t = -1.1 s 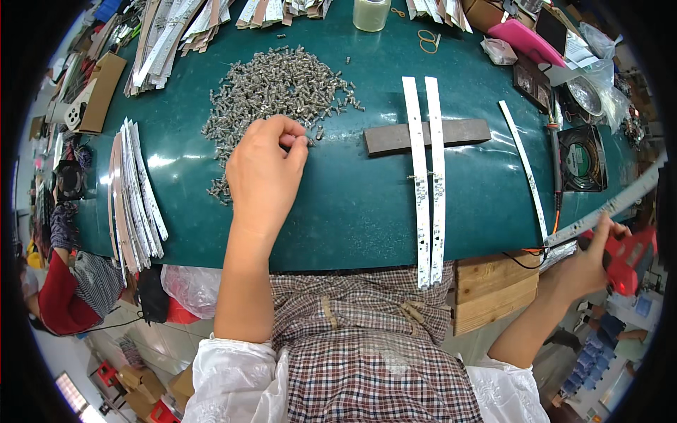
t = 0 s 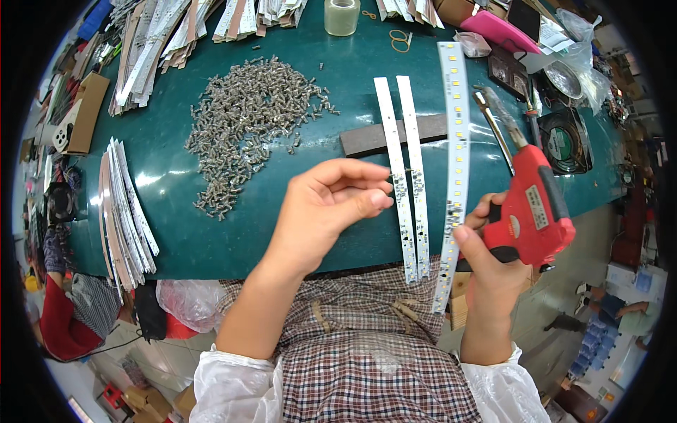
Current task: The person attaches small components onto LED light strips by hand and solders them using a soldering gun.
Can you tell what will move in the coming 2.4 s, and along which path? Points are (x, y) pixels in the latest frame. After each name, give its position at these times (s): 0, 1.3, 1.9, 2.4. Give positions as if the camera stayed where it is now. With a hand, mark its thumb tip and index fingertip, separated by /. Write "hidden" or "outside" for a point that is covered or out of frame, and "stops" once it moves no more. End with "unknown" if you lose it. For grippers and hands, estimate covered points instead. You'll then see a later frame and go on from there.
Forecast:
red soldering gun: (532, 206) (498, 207) (497, 209) (509, 260)
white LED strip: (457, 178) (420, 186) (395, 184) (377, 182)
small metal component: hidden (413, 220) (387, 196) hidden
left hand: (380, 194)/(378, 181) (405, 207)/(405, 198) (383, 185)/(383, 176) (358, 178)/(349, 158)
right hand: (460, 227)/(495, 195) (430, 238)/(459, 204) (430, 237)/(459, 201) (459, 274)/(473, 242)

